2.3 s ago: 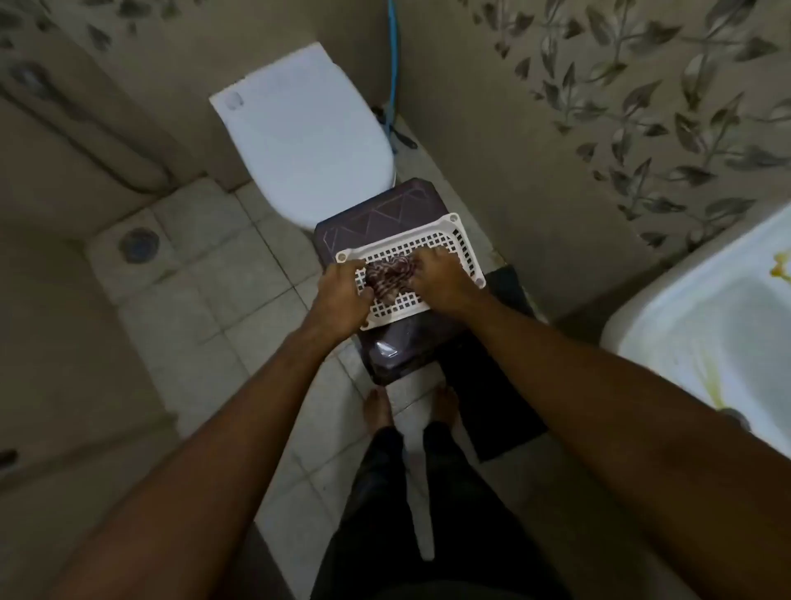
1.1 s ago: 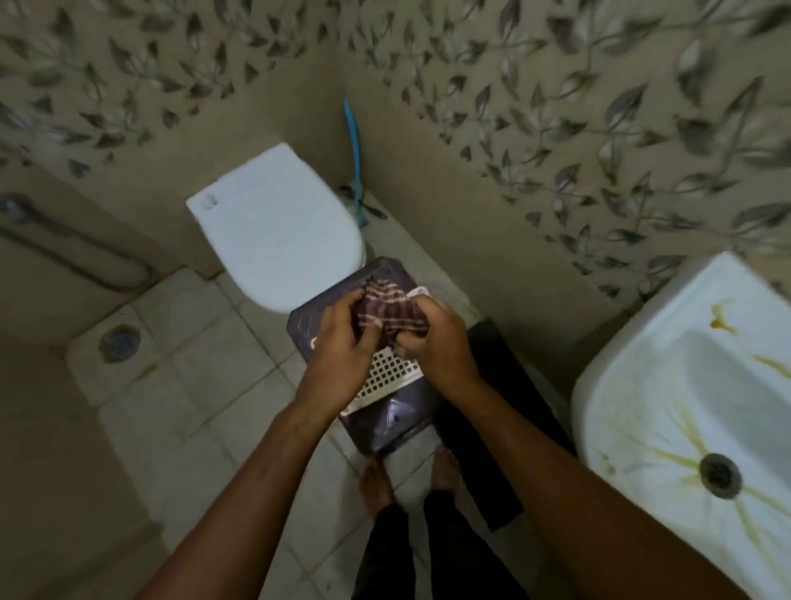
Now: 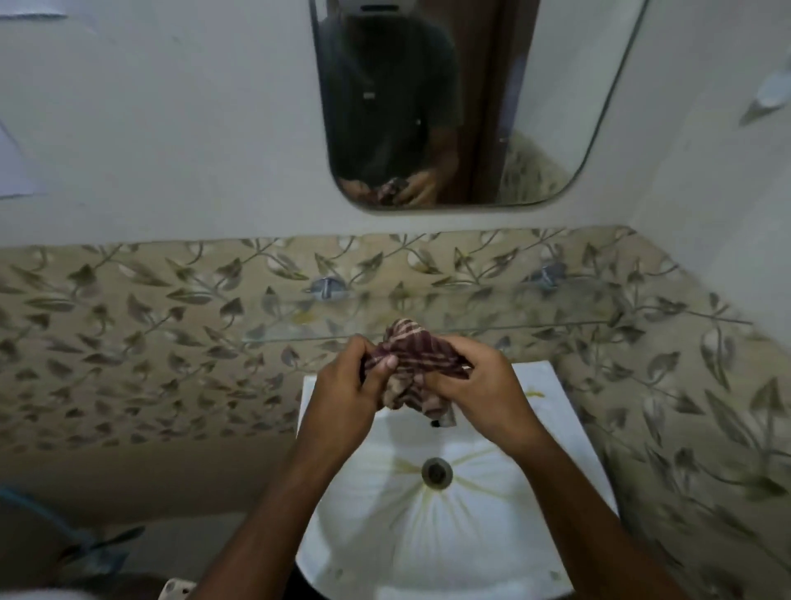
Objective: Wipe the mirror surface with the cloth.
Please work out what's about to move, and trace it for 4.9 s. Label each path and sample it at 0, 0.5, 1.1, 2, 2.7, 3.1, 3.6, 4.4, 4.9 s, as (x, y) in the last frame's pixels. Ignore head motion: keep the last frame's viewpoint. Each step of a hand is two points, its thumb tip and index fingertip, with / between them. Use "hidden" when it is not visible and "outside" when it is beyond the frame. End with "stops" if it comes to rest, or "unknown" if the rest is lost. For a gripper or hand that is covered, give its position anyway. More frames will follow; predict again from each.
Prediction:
maroon checked cloth: (415, 366) (523, 311) (512, 187) (494, 16) outside outside outside outside outside
left hand: (390, 356)/(373, 374) (499, 298)/(465, 328) (483, 170)/(487, 138) (479, 2)/outside outside outside outside outside outside
right hand: (420, 372)/(416, 347) (528, 302)/(535, 276) (515, 181)/(525, 151) outside outside outside outside outside outside

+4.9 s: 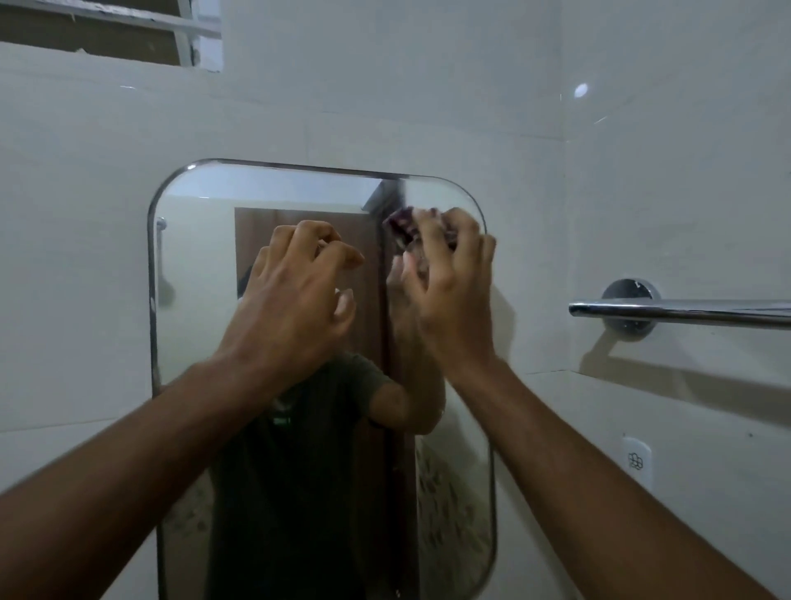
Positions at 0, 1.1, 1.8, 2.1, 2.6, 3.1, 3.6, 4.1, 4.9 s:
maroon checked cloth: (428, 235) (428, 202) (336, 183) (222, 214) (195, 227) (228, 240) (259, 247) (220, 262) (185, 373)
left hand: (353, 294)/(355, 258) (292, 256)/(284, 221) (203, 253)/(199, 220) (159, 255)/(153, 220) (135, 269)/(120, 226) (154, 273)/(121, 211) (170, 270)/(143, 214) (149, 293)/(138, 247) (116, 295)/(127, 246)
right hand: (410, 252)/(426, 211) (405, 211)/(423, 179) (314, 200)/(334, 159) (216, 237)/(212, 190) (199, 249)/(180, 208) (232, 268)/(213, 221) (256, 275)/(243, 219) (220, 292)/(203, 241) (196, 406)/(175, 367)

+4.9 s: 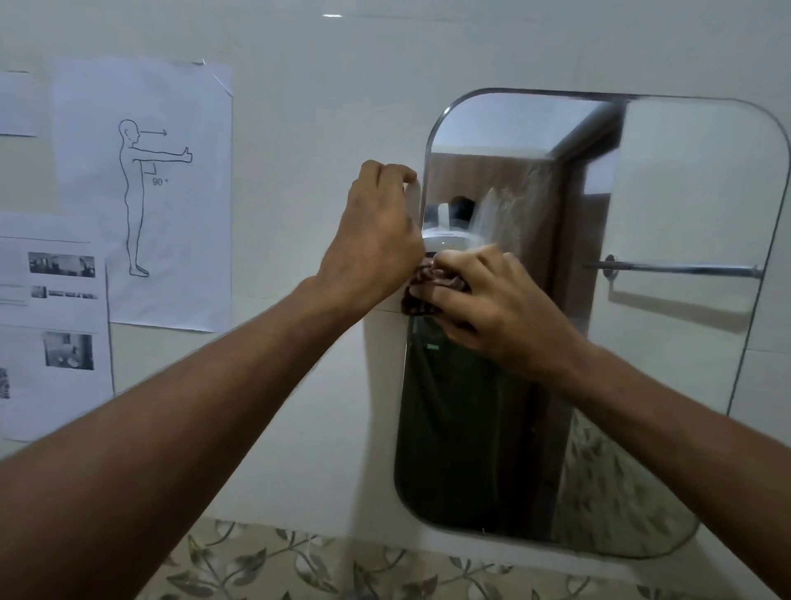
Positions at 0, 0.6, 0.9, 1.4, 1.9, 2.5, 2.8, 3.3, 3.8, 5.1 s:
maroon checked cloth: (435, 285) (474, 249) (478, 294) (541, 291) (618, 268) (637, 310) (716, 282) (667, 326) (685, 338) (705, 375)
left hand: (403, 211)/(411, 170) (429, 205)/(419, 156) (465, 228)/(472, 194) (518, 259)/(526, 233) (559, 272)/(567, 250) (555, 289)/(561, 249) (564, 289)/(576, 247) (592, 292)/(599, 263) (574, 286)/(584, 260) (617, 314)/(628, 286)
right hand: (441, 313)/(428, 278) (476, 273)/(464, 232) (473, 323)/(463, 281) (522, 320)/(525, 275) (597, 287)/(621, 243) (617, 334)/(639, 287) (693, 289)/(731, 252) (650, 342)/(674, 302) (666, 355)/(692, 315) (686, 389)/(715, 353)

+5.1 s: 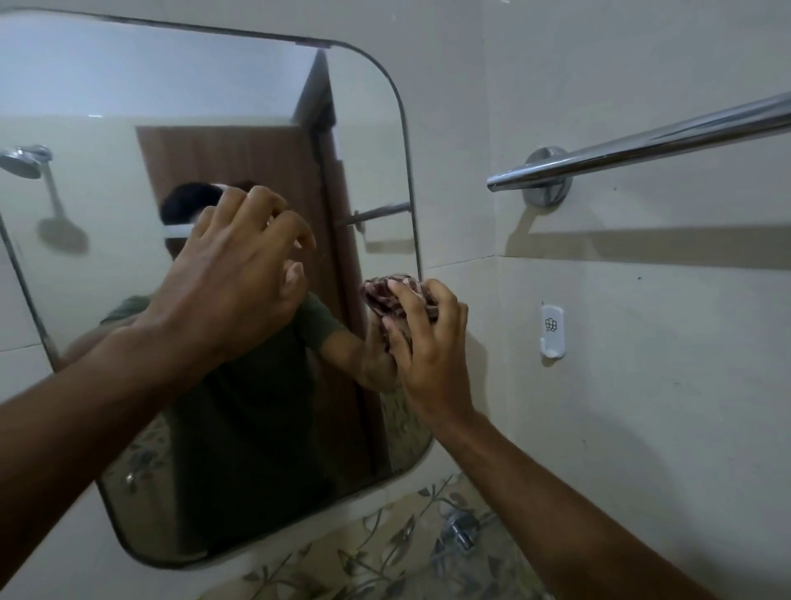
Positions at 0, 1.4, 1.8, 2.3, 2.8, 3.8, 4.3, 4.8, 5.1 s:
maroon checked cloth: (400, 301) (397, 359) (404, 402) (412, 407) (420, 401) (365, 450) (366, 435) (347, 448) (312, 474)
left hand: (301, 269)/(303, 238) (318, 321)/(319, 288) (310, 339)/(316, 310) (310, 342)/(315, 311) (300, 356)/(308, 323) (269, 420)/(279, 383) (243, 441)/(254, 406) (237, 460)/(248, 424) (221, 485)/(232, 445)
right hand: (392, 317)/(401, 279) (390, 377)/(402, 335) (396, 422)/(405, 383) (400, 423)/(413, 391) (406, 417)/(423, 386) (354, 472)/(367, 435) (355, 450)/(372, 420) (337, 467)/(356, 436) (310, 499)/(315, 464)

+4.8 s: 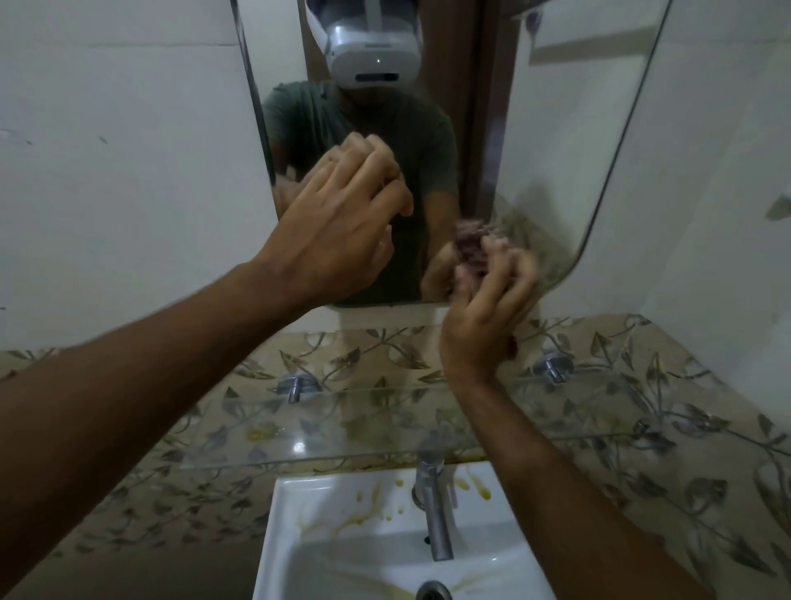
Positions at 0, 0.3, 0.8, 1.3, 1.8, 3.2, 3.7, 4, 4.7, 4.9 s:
maroon checked cloth: (482, 252) (442, 268) (371, 241) (329, 229) (295, 174) (405, 176) (488, 110) (462, 139) outside (435, 42)
left hand: (391, 220)/(403, 192) (372, 241)/(384, 210) (307, 256)/(313, 229) (266, 256)/(271, 227) (222, 226)/(224, 192) (339, 172)/(343, 141) (391, 157)/(396, 121) (395, 142)/(401, 105) (354, 90)/(351, 50) (347, 70)/(346, 22)
right hand: (469, 266)/(494, 243) (435, 288)/(446, 259) (380, 269)/(358, 234) (338, 264)/(305, 236) (313, 209)/(275, 178) (415, 205)/(381, 171) (482, 142)/(481, 82) (459, 172)/(453, 119) outside (430, 88)/(419, 14)

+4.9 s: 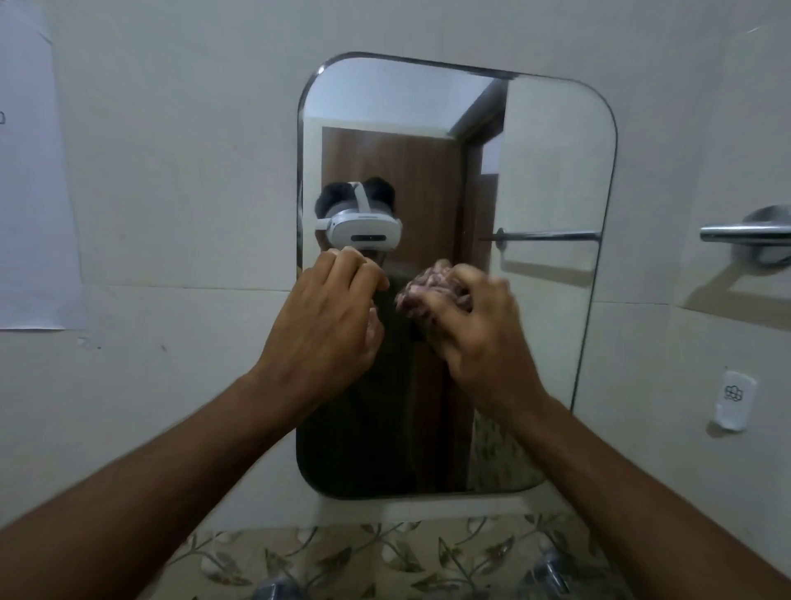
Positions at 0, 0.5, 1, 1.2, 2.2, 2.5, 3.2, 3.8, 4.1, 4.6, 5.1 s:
maroon checked cloth: (436, 297) (444, 268) (477, 287) (494, 242) (366, 219) (335, 269) (339, 134) (356, 79) (382, 83) (487, 132) (408, 179)
left hand: (373, 314)/(375, 284) (369, 328)/(367, 299) (367, 323)/(364, 298) (370, 322)/(368, 294) (308, 293)/(299, 269) (281, 282)/(278, 252) (299, 225)/(286, 190) (310, 215)/(293, 193) (316, 222)/(301, 196) (316, 218)/(298, 193) (320, 199)/(301, 175)
right hand: (433, 323)/(426, 282) (433, 298)/(431, 256) (467, 308)/(473, 268) (486, 262)/(491, 222) (366, 245)/(355, 204) (348, 294)/(323, 258) (342, 163)/(328, 124) (344, 93)/(347, 56) (366, 93)/(372, 56) (466, 134)/(482, 100) (398, 203)/(403, 161)

